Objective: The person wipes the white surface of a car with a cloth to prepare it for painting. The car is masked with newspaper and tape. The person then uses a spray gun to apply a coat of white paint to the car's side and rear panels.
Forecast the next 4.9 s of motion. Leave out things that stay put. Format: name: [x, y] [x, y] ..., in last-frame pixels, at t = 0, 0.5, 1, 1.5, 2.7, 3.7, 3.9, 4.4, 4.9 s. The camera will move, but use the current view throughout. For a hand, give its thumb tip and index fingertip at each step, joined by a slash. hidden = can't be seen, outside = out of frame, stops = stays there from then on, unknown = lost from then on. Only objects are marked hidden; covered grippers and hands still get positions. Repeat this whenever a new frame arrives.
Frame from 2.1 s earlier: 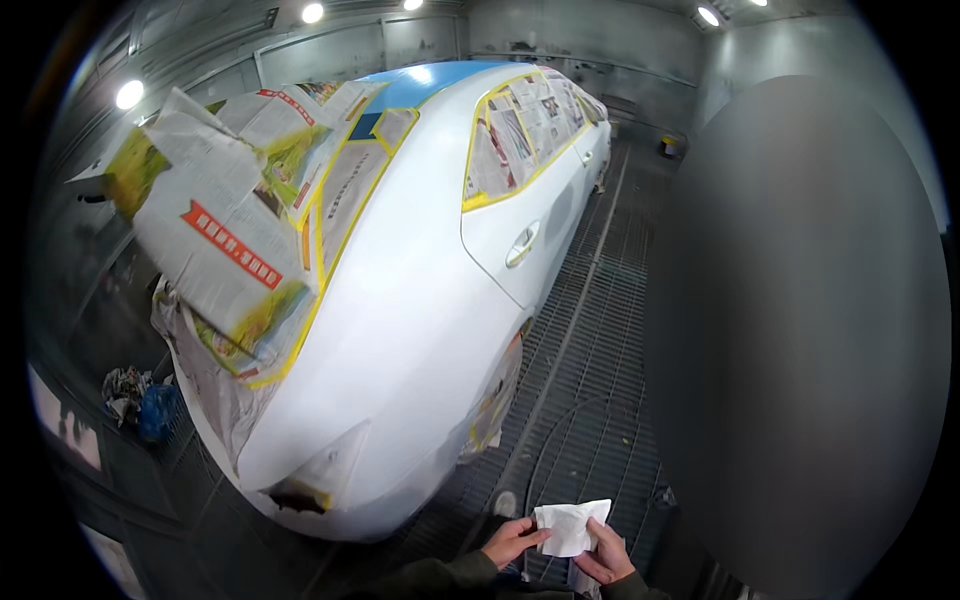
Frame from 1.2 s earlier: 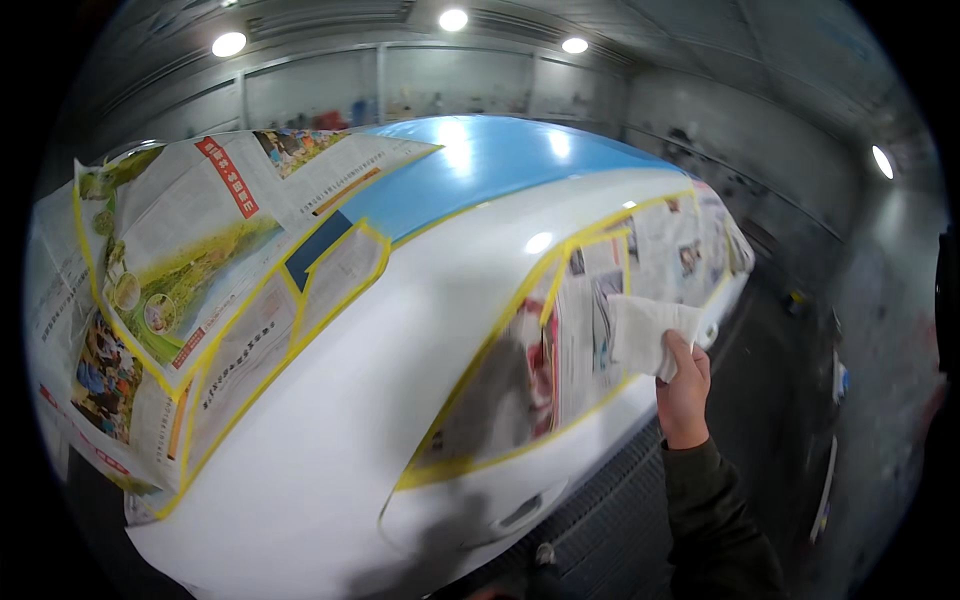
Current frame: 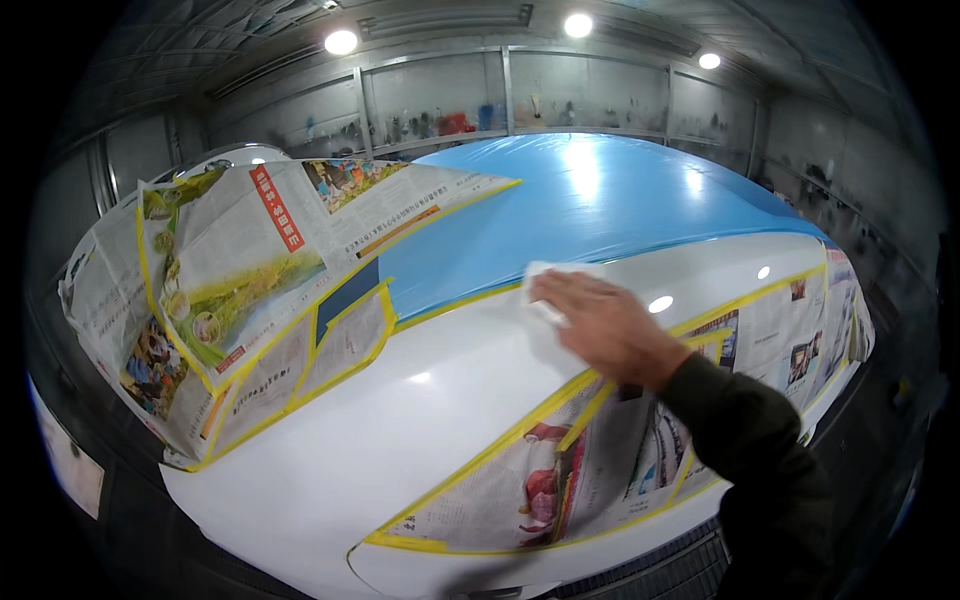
white wiping cloth: [547, 291] [538, 291] [566, 287] [549, 292] [529, 356] [551, 285] [575, 286] [544, 284] [612, 271]
left hand: outside outside outside [576, 594]/[583, 586] outside unknown
right hand: [560, 326]/[543, 288] [551, 330]/[531, 298] [572, 334]/[553, 297] [555, 348]/[533, 305] [544, 417]/[513, 363] [563, 324]/[535, 288] [580, 333]/[555, 291] [557, 326]/[532, 288] [628, 277]/[608, 258]

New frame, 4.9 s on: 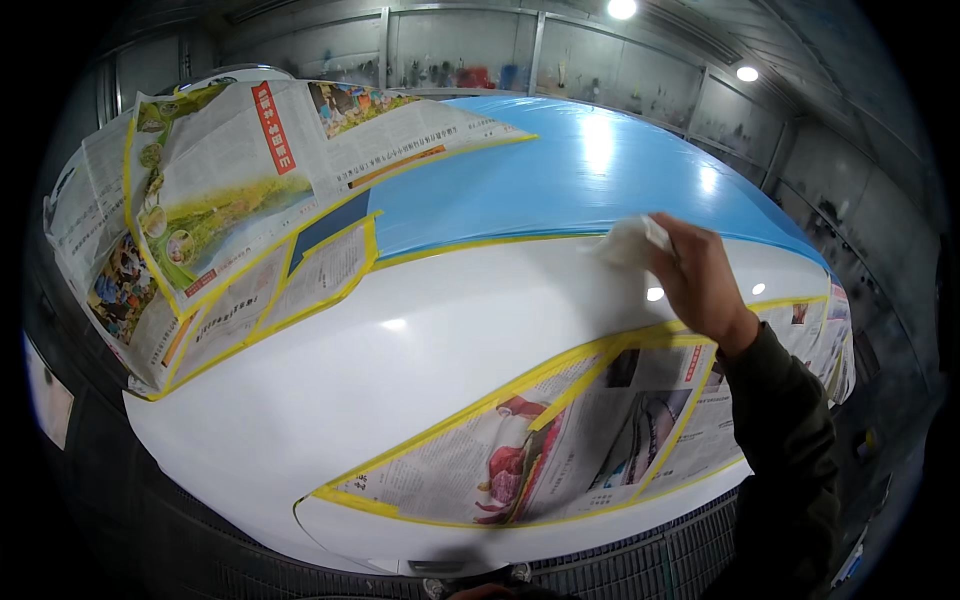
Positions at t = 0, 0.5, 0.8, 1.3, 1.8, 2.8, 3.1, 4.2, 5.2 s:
white wiping cloth: [631, 244] [592, 242] [592, 246] [592, 247] [591, 249] [602, 245] [633, 316] [710, 225] [373, 328]
right hand: [647, 255]/[629, 230] [564, 244]/[582, 240] [562, 244]/[577, 235] [560, 244]/[575, 235] [558, 243]/[574, 235] [570, 239]/[581, 230] [607, 297]/[620, 291] [701, 236]/[705, 206] [399, 365]/[369, 318]

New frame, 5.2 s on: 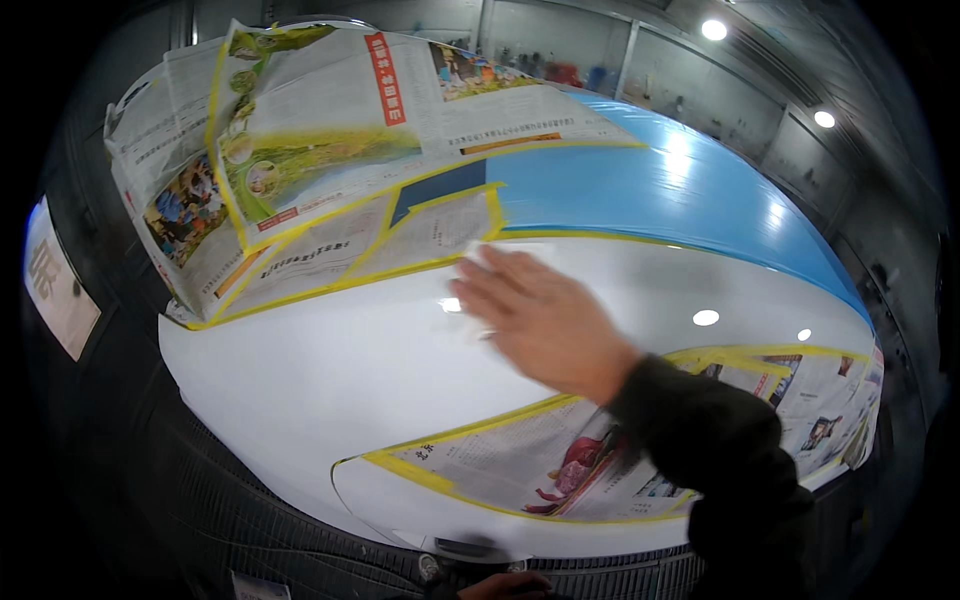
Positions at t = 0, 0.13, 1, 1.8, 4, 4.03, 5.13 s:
white wiping cloth: [474, 292] [640, 288] [609, 321] [597, 326] [665, 306] [632, 312] [688, 251]
left hand: [534, 584]/[542, 580] [513, 585]/[521, 579] outside/[542, 595] outside/[550, 599] outside/[511, 597] outside/[514, 598] [551, 578]/[560, 568]
right hand: [493, 335]/[472, 281] [633, 317]/[617, 266] [598, 399]/[582, 342] [586, 398]/[570, 350] [637, 368]/[628, 326] [609, 377]/[597, 334] [666, 297]/[677, 255]

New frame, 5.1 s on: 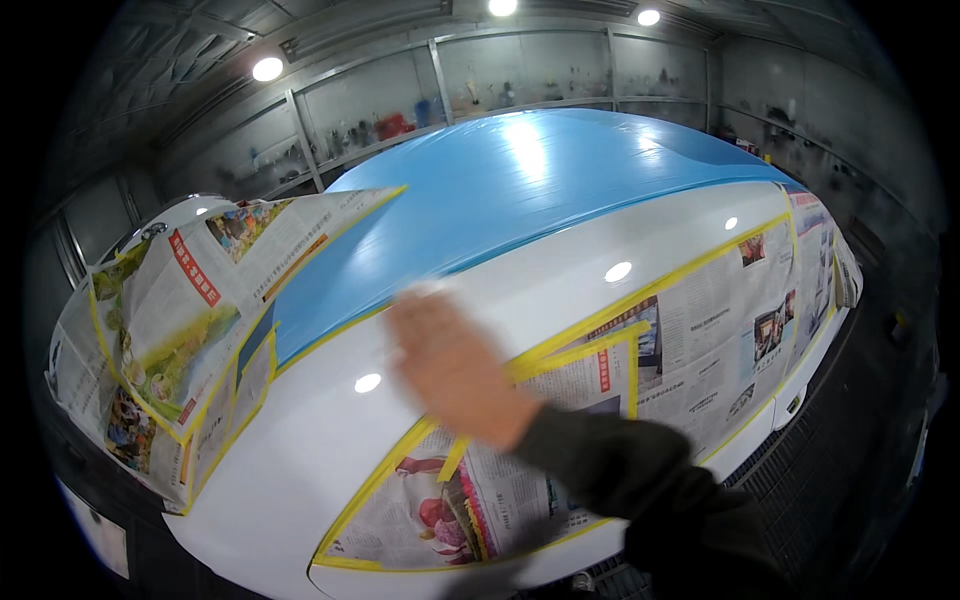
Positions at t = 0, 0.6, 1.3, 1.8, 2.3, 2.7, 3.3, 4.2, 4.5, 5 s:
white wiping cloth: [420, 297] [413, 305] [564, 255] [393, 340] [376, 348] [265, 417] [310, 446] outside outside hidden
left hand: outside/[548, 594] [540, 594]/[550, 584] [531, 597]/[542, 590] outside outside outside outside outside outside unknown
right hand: [417, 355]/[414, 307] [408, 357]/[407, 319] [534, 325]/[562, 238] [379, 445]/[380, 343] [397, 388]/[393, 317] [298, 458]/[270, 417] [320, 501]/[317, 430] outside outside outside

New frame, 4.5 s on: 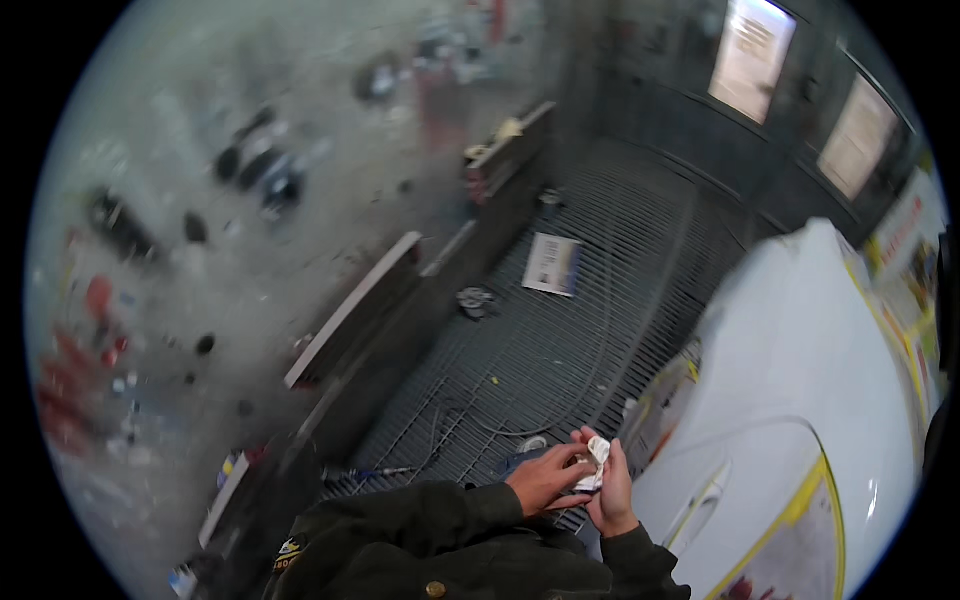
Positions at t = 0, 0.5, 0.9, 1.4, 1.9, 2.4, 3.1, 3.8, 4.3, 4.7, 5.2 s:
white wiping cloth: [594, 463] [386, 311] [376, 289] [369, 280] [369, 280] [369, 280] [369, 280] hidden hidden hidden hidden
yellow tack cloth: [510, 129] [510, 129] [510, 129] [510, 129] [499, 114] [519, 201] [554, 292] [524, 395] [519, 409] [535, 419] [560, 434]
blue spray gun with grey cup: [345, 475] [345, 475] [345, 475] [345, 475] [345, 475] [345, 475] [345, 475] [345, 475] [345, 475] [345, 475] [368, 489]
left hand: [578, 493]/[597, 471] [397, 329]/[390, 320] [377, 301]/[365, 302] [480, 397]/[485, 407] [519, 255]/[530, 266] [526, 211]/[529, 214] [578, 326]/[557, 333] [529, 388]/[529, 401] [518, 423]/[519, 408] [495, 458]/[498, 446] [487, 474]/[491, 464]
right hand: [618, 441]/[585, 430] [566, 361]/[547, 369] [572, 230]/[563, 240] [532, 135]/[539, 148] [514, 137]/[516, 134] [559, 195]/[542, 187] [554, 284]/[558, 289] [440, 395]/[431, 398] [404, 427]/[407, 419] [377, 462]/[376, 455] [386, 475]/[388, 473]

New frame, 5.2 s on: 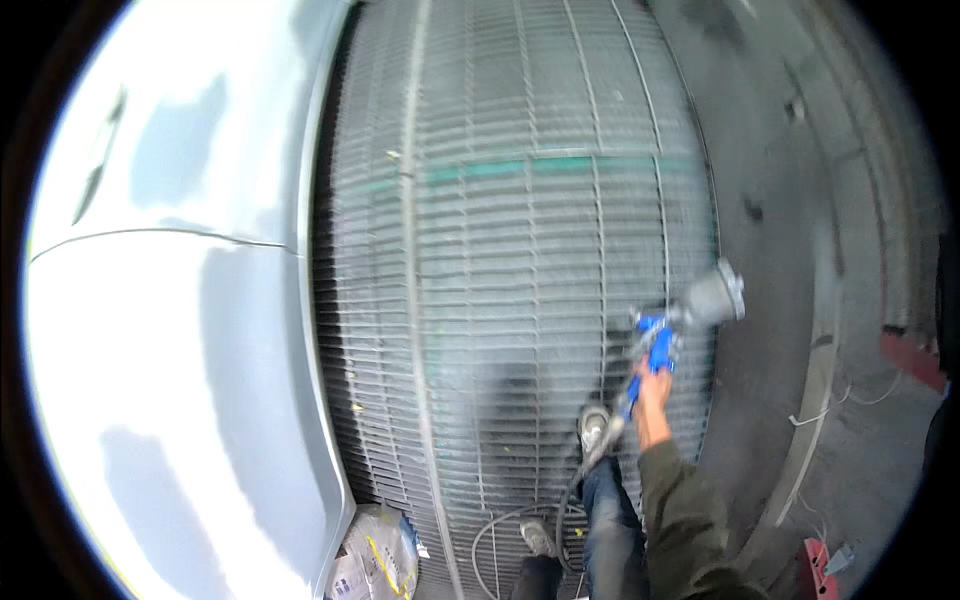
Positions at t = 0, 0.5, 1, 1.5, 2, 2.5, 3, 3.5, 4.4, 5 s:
blue spray gun with grey cup: [663, 333] outside hidden hidden hidden hidden hidden hidden hidden hidden
left hand: [474, 565]/[482, 570] outside unknown
right hand: [650, 359]/[650, 361] outside unknown

